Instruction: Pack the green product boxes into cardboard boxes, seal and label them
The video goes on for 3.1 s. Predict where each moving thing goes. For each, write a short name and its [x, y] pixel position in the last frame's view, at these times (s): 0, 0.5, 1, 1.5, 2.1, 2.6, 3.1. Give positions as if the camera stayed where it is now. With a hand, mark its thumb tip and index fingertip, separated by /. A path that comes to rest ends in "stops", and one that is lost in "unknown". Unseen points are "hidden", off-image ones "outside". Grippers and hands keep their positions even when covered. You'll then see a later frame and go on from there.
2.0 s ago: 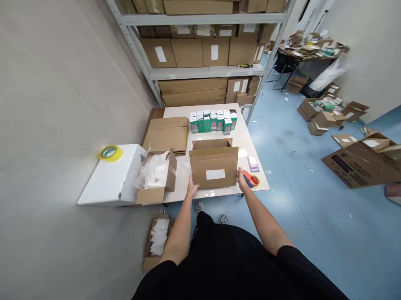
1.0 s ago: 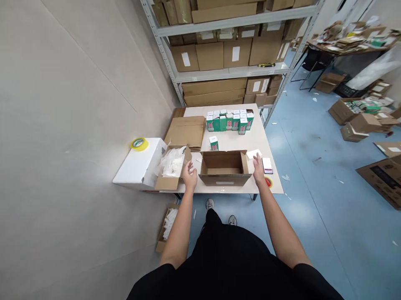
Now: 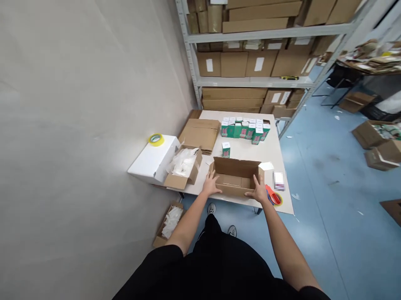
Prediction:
brown cardboard shipping box: [236, 178] [236, 177] [237, 179] [234, 175] [221, 167] [223, 168] [221, 171]
left hand: [222, 194]/[220, 178] [222, 193]/[218, 187] [222, 191]/[218, 187] [220, 193]/[217, 188] [205, 188]/[203, 183] [204, 188]/[203, 181] [203, 188]/[200, 183]
right hand: [243, 193]/[253, 175] [241, 174]/[242, 164] [240, 166]/[240, 164] [225, 162]/[226, 154] [188, 168]/[185, 161] [190, 166]/[187, 163] [188, 159]/[187, 161]

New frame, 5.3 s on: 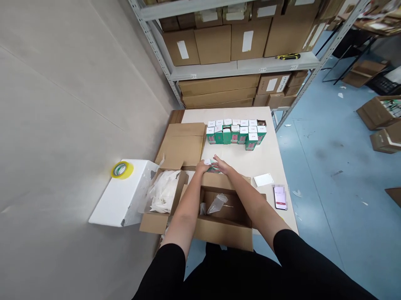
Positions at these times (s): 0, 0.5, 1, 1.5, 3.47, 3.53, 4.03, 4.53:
green product box: [212, 165] [212, 163] [204, 150] [209, 172] [223, 205] stops
clear plastic air cushion: hidden hidden hidden hidden hidden hidden [158, 205] [173, 204]
right hand: [215, 154]/[212, 158] [216, 154]/[212, 158] [218, 149]/[217, 149] [217, 184]/[222, 170] [158, 213]/[157, 203] [159, 212]/[159, 203] [160, 211]/[161, 209] [176, 205]/[178, 203]

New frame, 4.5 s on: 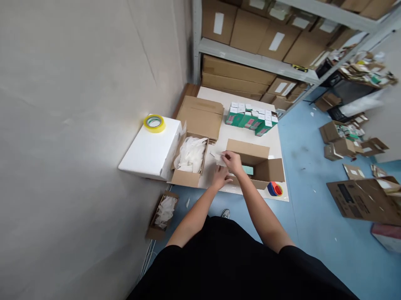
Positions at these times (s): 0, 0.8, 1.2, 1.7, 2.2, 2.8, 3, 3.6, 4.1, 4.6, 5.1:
brown cardboard shipping box: [248, 167] [246, 167] [246, 168] [246, 165] [244, 163] [244, 163] [245, 164] [243, 166] [237, 164] [240, 164] [241, 166]
orange and blue tape dispenser: [274, 189] [274, 189] [274, 189] [274, 189] [274, 189] [274, 189] [274, 189] [274, 189] [273, 183] [273, 181] [272, 163]
left hand: [233, 180]/[231, 176] [221, 169]/[211, 159] [223, 190]/[226, 169] [230, 185]/[226, 169] [227, 164]/[218, 152] [242, 152]/[239, 139] [240, 151]/[239, 144] [233, 175]/[228, 161] [231, 174]/[222, 160] [237, 175]/[226, 161] [235, 173]/[230, 162]
right hand: [222, 157]/[220, 157] [274, 176]/[281, 169] [276, 179]/[281, 173] [271, 177]/[261, 174] [267, 174]/[270, 170] [260, 173]/[269, 168] [260, 173]/[269, 169] [263, 177]/[268, 171] [269, 187]/[269, 185] [270, 185]/[270, 184] [269, 168]/[266, 163]

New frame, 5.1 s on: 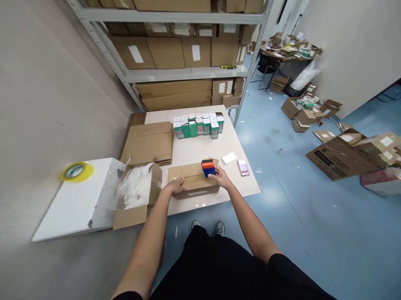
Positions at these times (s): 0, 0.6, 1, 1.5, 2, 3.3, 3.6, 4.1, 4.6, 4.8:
orange and blue tape dispenser: [209, 168] [200, 176] [196, 177] [196, 177] [195, 177] [188, 176] stops
left hand: [187, 190]/[183, 179] [183, 190]/[186, 182] [183, 175]/[186, 169] [191, 170]/[194, 172] [181, 165]/[184, 168] [165, 180]/[166, 185] [171, 181]/[174, 184] [179, 188]/[172, 176] [179, 187]/[177, 178] [178, 187]/[176, 178]
right hand: [208, 175]/[209, 170] [200, 182]/[201, 176] [197, 184]/[198, 176] [197, 184]/[198, 178] [197, 179]/[201, 179] [188, 173]/[197, 174] [188, 173]/[197, 175] [187, 172]/[197, 173] [182, 171]/[193, 171] [186, 173]/[196, 172]

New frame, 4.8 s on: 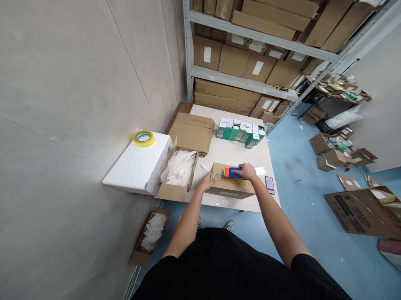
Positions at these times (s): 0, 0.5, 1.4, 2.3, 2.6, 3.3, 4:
brown cardboard shipping box: [230, 181] [230, 180] [253, 184] [251, 181] [240, 178] [227, 178] [256, 185]
orange and blue tape dispenser: [233, 172] [232, 175] [257, 180] [286, 189] [273, 183] [225, 168] [256, 176]
left hand: [217, 180]/[215, 171] [218, 173]/[214, 171] [232, 174]/[229, 173] [228, 172]/[225, 172] [214, 171]/[211, 172] [212, 161]/[210, 160] [239, 170]/[239, 170]
right hand: [232, 170]/[239, 173] [230, 173]/[237, 174] [256, 178]/[261, 179] [284, 186]/[293, 190] [273, 180]/[281, 186] [226, 164]/[232, 168] [254, 173]/[261, 174]

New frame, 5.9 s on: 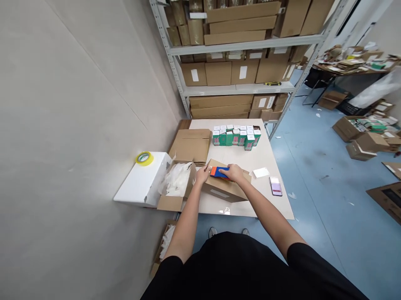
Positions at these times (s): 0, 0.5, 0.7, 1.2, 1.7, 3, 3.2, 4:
brown cardboard shipping box: [226, 182] [232, 186] [236, 186] [247, 186] [244, 185] [218, 181] [222, 181] [235, 182]
orange and blue tape dispenser: [219, 172] [219, 179] [223, 179] [259, 183] [292, 191] [220, 173] [212, 173] [233, 174]
left hand: [210, 166]/[210, 165] [210, 175]/[214, 178] [214, 177]/[218, 178] [225, 178]/[224, 177] [224, 177]/[222, 175] [205, 167]/[205, 163] unknown
right hand: [219, 169]/[227, 172] [218, 176]/[225, 174] [222, 177]/[229, 176] [258, 181]/[266, 181] [291, 190]/[300, 193] [219, 170]/[227, 172] [212, 171]/[220, 171] [233, 172]/[241, 173]

